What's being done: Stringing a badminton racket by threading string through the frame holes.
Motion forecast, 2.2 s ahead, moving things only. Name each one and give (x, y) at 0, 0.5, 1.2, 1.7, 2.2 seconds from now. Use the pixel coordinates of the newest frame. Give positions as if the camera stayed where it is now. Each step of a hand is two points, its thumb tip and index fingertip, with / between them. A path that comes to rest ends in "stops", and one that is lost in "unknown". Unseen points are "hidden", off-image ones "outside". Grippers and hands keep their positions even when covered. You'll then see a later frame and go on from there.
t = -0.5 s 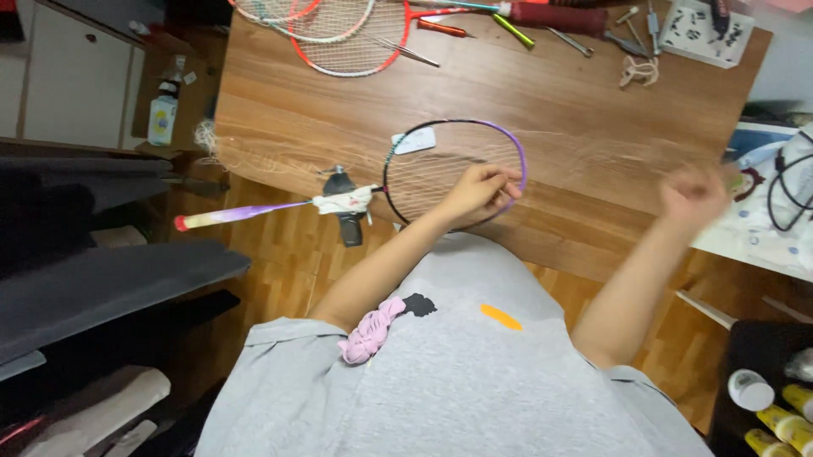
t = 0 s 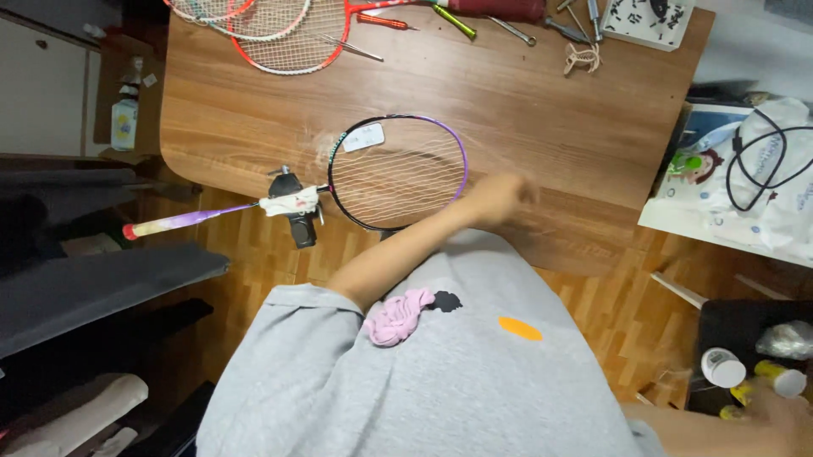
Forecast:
thin white racket string: (544, 209) (490, 181) (540, 156) (577, 165) (569, 170)
left hand: (522, 208)/(530, 201) (564, 312)/(558, 321) (293, 149)/(296, 141) (131, 99)/(130, 71) (326, 126)/(340, 128)
right hand: outside (531, 190)/(523, 194) (653, 139)/(663, 141) (679, 187)/(684, 191) (681, 197)/(691, 199)

